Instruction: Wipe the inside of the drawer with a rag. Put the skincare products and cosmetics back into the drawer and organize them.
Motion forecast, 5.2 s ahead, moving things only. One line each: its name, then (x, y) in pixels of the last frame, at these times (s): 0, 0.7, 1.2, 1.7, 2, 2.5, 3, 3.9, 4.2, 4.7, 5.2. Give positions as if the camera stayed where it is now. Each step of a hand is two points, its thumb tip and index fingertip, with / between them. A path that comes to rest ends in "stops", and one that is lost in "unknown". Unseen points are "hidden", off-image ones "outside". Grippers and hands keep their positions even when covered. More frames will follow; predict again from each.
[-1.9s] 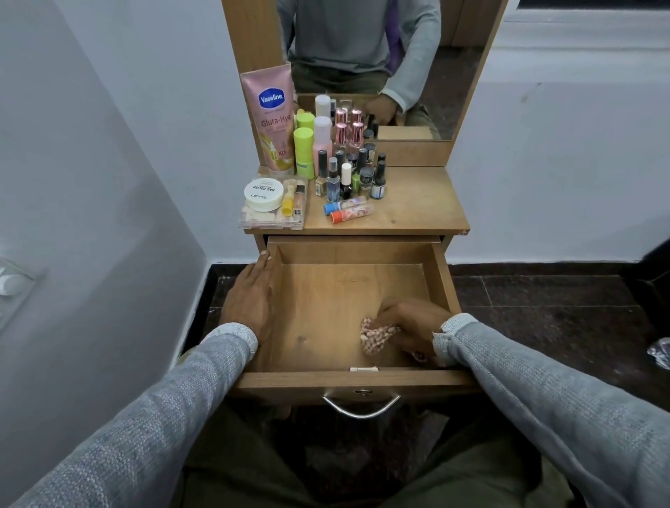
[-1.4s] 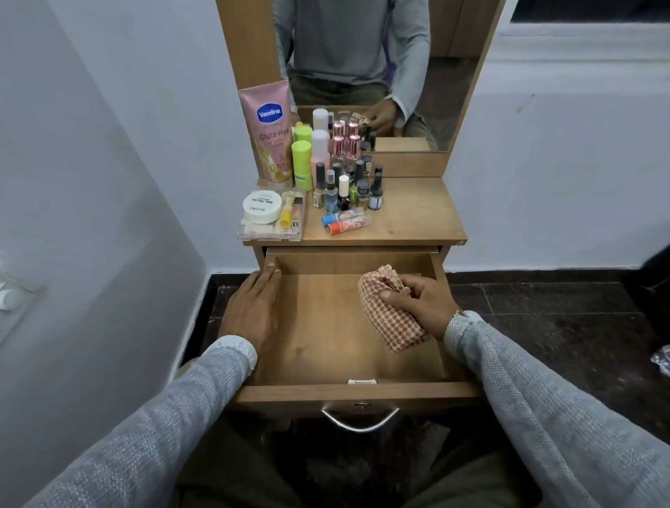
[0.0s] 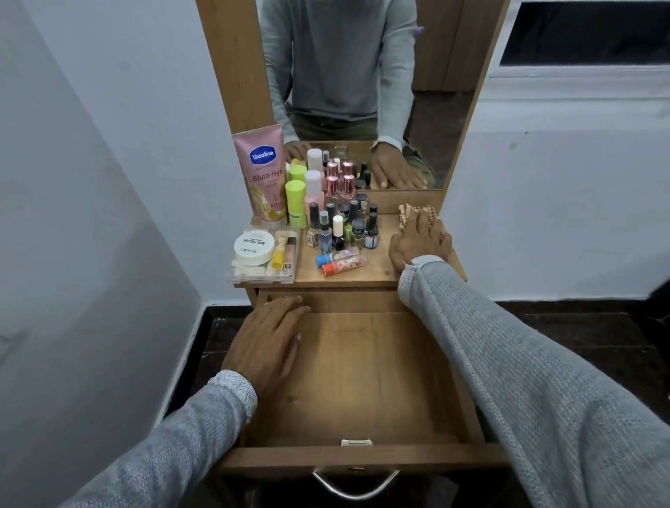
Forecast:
red checkered rag: (417, 217) (415, 216) (410, 222) (401, 226) stops
beige nail polish bottle: (312, 233) (312, 233) (312, 233) (312, 233) (312, 233) (312, 233) (313, 235) (296, 200) (278, 225) (288, 349) (292, 351)
yellow nail polish bottle: hidden hidden hidden hidden hidden (330, 215) (330, 207) (331, 191) (332, 196) (307, 337) (301, 345)
left hand: (295, 334)/(303, 312) (284, 334)/(294, 311) (274, 325)/(284, 305) (281, 269)/(285, 261) (289, 212)/(288, 203) (306, 212)/(304, 195) (308, 200)/(315, 190) (289, 175)/(287, 166) (273, 196)/(267, 187) (289, 335)/(285, 330) (292, 337)/(286, 330)
right hand: (400, 233)/(414, 212) (400, 241)/(410, 217) (408, 248)/(416, 225) (393, 220)/(391, 215) (365, 205)/(366, 207) (356, 196)/(358, 200) (329, 199)/(328, 195) (338, 163)/(331, 155) (342, 163)/(333, 146) (311, 320)/(294, 305) (305, 330)/(288, 320)

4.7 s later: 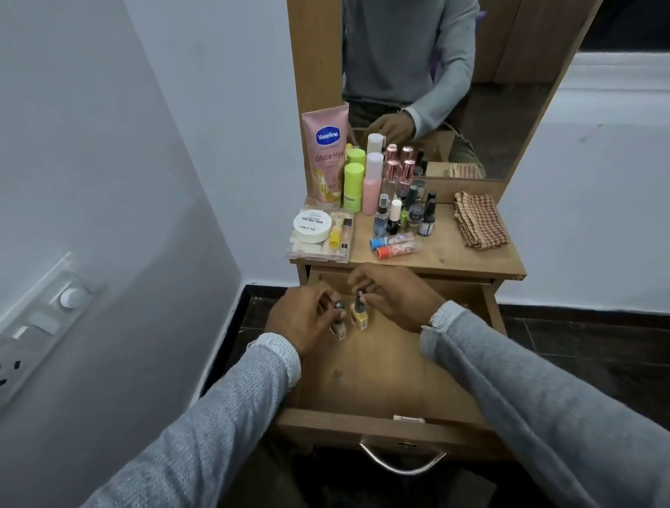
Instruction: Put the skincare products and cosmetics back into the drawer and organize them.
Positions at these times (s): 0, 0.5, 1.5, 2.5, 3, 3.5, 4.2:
green nail polish bottle: (404, 218) (404, 218) (404, 218) (417, 173) (377, 305) (359, 315) (360, 315)
left hand: (343, 312)/(339, 307) (344, 315)/(337, 308) (343, 293)/(334, 286) (326, 283)/(326, 292) (335, 315)/(332, 304) (336, 318)/(331, 312) (307, 310)/(310, 296)
right hand: (365, 299)/(349, 284) (355, 310)/(340, 298) (416, 183)/(416, 183) (438, 137)/(430, 129) (385, 282)/(372, 281) (363, 296)/(351, 295) (351, 341)/(362, 326)

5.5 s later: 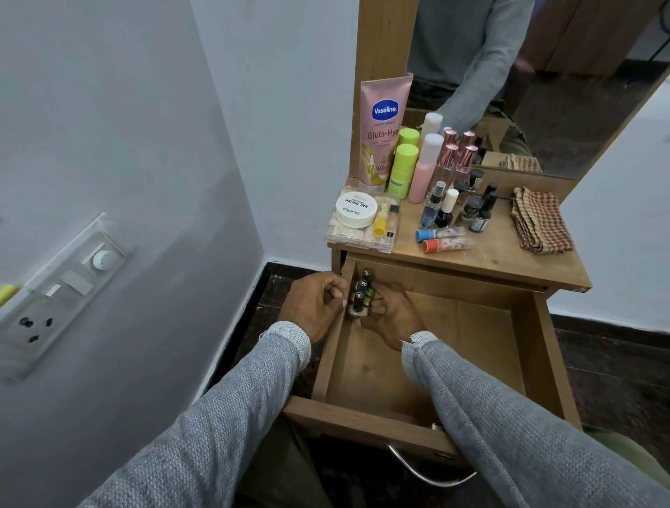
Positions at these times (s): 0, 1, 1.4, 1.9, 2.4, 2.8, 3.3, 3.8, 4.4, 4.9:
beige nail polish bottle: (358, 307) (359, 299) (359, 298) (359, 298) (377, 292) stops
green nail polish bottle: (368, 288) (369, 281) (368, 280) (369, 280) (395, 276) stops
dark nail polish with white cap: (446, 208) (446, 208) (446, 208) (446, 208) (446, 208) (446, 208) (446, 208) (447, 208) (453, 248) (406, 311)
left hand: (341, 299)/(347, 290) (342, 299)/(348, 291) (342, 299)/(349, 292) (342, 300)/(349, 293) (359, 270)/(363, 272) (410, 215)/(411, 213) (425, 197)/(427, 189) (404, 209)/(408, 205) (400, 238)/(403, 238) (408, 305)/(410, 301)
right hand: (361, 328)/(361, 299) (349, 313)/(355, 294) (362, 303)/(355, 299) (364, 304)/(356, 299) (396, 301)/(389, 290) (494, 199)/(493, 202) (460, 195)/(455, 178) (450, 195)/(446, 184) (457, 234)/(456, 223) (407, 309)/(405, 306)

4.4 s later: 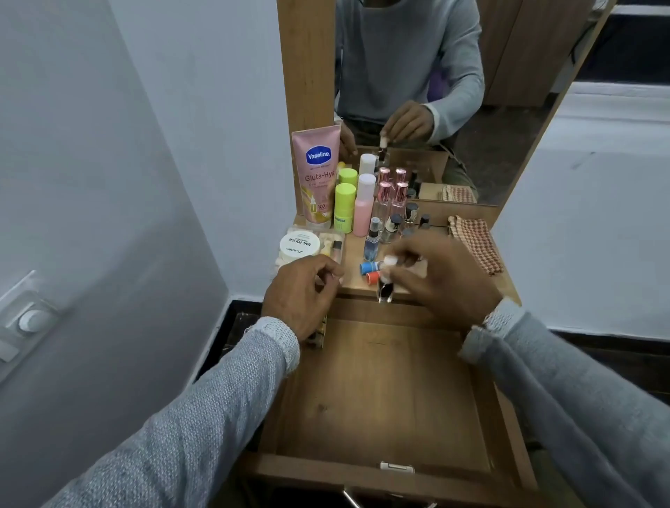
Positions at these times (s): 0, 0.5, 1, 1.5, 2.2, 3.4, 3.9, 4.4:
dark nail polish with white cap: (386, 281) (355, 345) (355, 347) (354, 347) (354, 345) (354, 358) stops
blue-gray nail polish with black cap: (418, 249) (418, 249) (418, 249) (419, 247) (387, 351) (368, 356) stops
dark brown nail polish bottle: (424, 223) (424, 223) (424, 223) (424, 223) (424, 223) (420, 235) (400, 341) (366, 379)
left hand: (339, 274)/(342, 274) (354, 339)/(356, 335) (348, 342)/(352, 336) (350, 341)/(354, 333) (358, 342)/(357, 336) (360, 313)/(361, 306) (351, 337)/(352, 331) (349, 383)/(350, 375)
right hand: (388, 268)/(386, 257) (355, 342)/(355, 340) (380, 311)/(378, 306) (427, 234)/(421, 222) (383, 346)/(388, 343) (420, 231)/(415, 215) (397, 337)/(396, 305) (364, 381)/(365, 359)

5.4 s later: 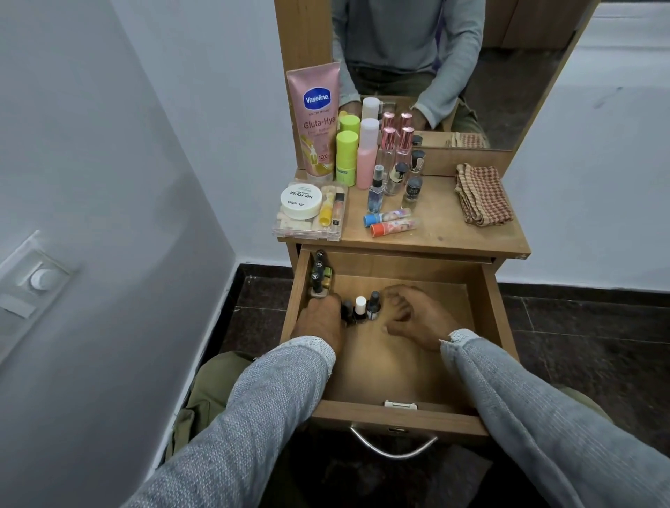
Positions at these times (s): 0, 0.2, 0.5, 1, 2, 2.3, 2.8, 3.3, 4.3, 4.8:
dark nail polish with white cap: (360, 309) (360, 309) (360, 309) (351, 311) (337, 294) (337, 293) (341, 290) (337, 287) (336, 277) (336, 277)
blue-gray nail polish with black cap: (373, 307) (373, 309) (375, 317) (363, 319) (342, 310) (342, 309) (344, 306) (340, 302) (336, 291) (335, 293)
dark brown nail polish bottle: (347, 312) (347, 312) (348, 313) (345, 303) (335, 281) (335, 280) (337, 277) (337, 273) (337, 264) (338, 263)
left hand: (333, 313)/(337, 305) (332, 311)/(336, 303) (338, 322)/(336, 324) (341, 324)/(342, 322) (348, 320)/(341, 295) (347, 321)/(342, 294) (348, 327)/(339, 284) (342, 320)/(342, 294) (339, 316)/(334, 297) (341, 319)/(335, 302)
right hand: (384, 329)/(381, 296) (377, 328)/(373, 311) (375, 333)/(367, 308) (359, 336)/(367, 326) (352, 316)/(346, 325) (348, 312)/(343, 323) (344, 315)/(337, 312) (340, 309)/(344, 318) (333, 297)/(339, 310) (337, 300)/(338, 303)

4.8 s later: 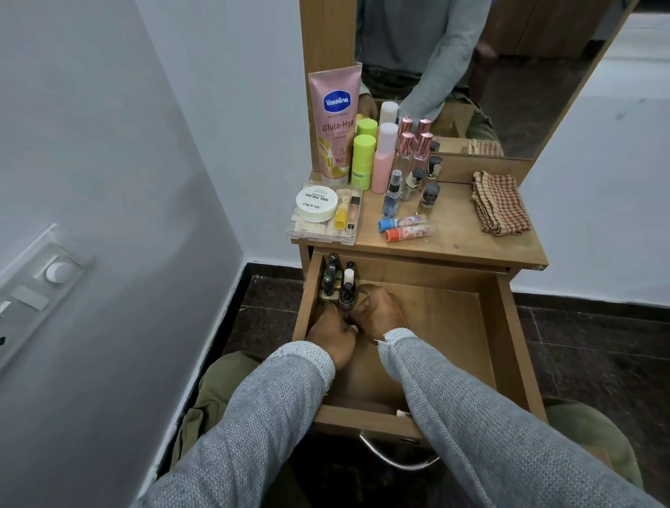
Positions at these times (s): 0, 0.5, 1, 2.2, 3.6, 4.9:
lip balm tube with orange cap: (408, 233) (408, 233) (408, 233) (404, 254) (386, 306) (383, 310)
lip balm tube with blue cap: (402, 222) (402, 222) (402, 222) (402, 222) (398, 224) (404, 293)
left hand: (352, 323)/(346, 306) (350, 321)/(341, 297) (352, 321)/(342, 299) (367, 300)/(370, 294) (385, 352)/(385, 309) (385, 353)/(380, 337)
right hand: (348, 304)/(349, 307) (346, 307)/(350, 317) (348, 312)/(350, 318) (396, 247)/(406, 238) (406, 229)/(405, 209) (410, 292)/(421, 288)

